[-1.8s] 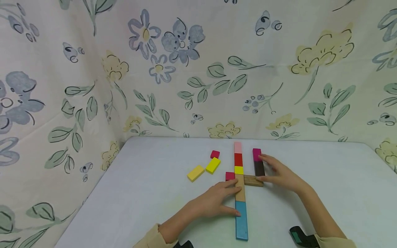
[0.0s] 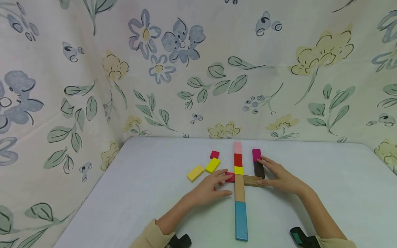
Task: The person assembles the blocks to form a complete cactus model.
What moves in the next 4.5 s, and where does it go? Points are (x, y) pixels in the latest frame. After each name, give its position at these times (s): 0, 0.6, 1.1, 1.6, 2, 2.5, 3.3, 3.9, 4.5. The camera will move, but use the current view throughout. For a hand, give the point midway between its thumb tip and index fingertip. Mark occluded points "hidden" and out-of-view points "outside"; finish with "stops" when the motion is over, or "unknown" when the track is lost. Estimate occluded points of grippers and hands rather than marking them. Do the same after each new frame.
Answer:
small crimson square block: (230, 177) (228, 181) (224, 186) (225, 193) (225, 188) (228, 167) (232, 140) (235, 135) (236, 137)
left hand: (233, 185) (230, 192) (226, 189) (227, 195) (228, 190) (231, 169) (235, 140) (237, 135) (239, 136)

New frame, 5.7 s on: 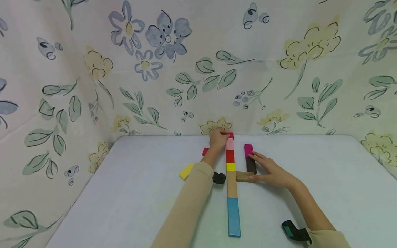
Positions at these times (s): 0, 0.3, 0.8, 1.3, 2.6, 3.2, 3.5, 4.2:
left hand: (228, 134) (227, 134) (227, 133) (226, 133) (209, 146) (207, 159) (208, 161) (211, 165)

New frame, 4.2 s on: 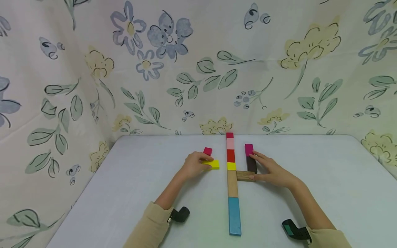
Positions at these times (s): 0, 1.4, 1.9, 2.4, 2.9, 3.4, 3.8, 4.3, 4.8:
bright yellow rectangular block: (212, 165) (216, 160) (217, 159) stops
left hand: (212, 164) (217, 160) (219, 159) (220, 159) (220, 159) (220, 159) (216, 157) (207, 156) (202, 162)

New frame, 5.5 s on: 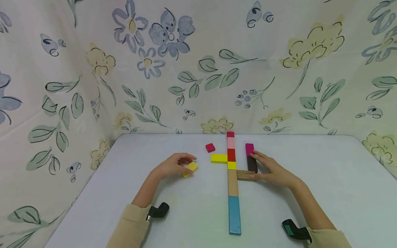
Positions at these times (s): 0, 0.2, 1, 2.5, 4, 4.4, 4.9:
pale yellow rectangular block: (190, 169) (190, 169) (190, 169) (198, 160) (206, 148) (208, 145) (209, 145)
small crimson square block: (210, 147) (210, 147) (210, 147) (210, 147) (214, 141) (216, 138) (216, 138)
left hand: (194, 167) (192, 168) (190, 171) (200, 161) (207, 149) (209, 145) (211, 145)

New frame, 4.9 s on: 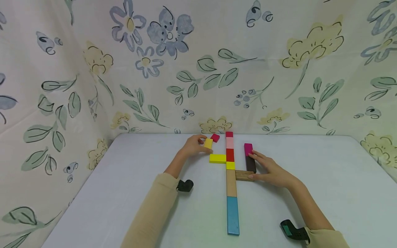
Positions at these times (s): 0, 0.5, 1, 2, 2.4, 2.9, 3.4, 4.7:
left hand: (209, 145) (207, 143) (208, 144) (209, 146) (209, 146) (210, 143) (211, 138) (211, 136)

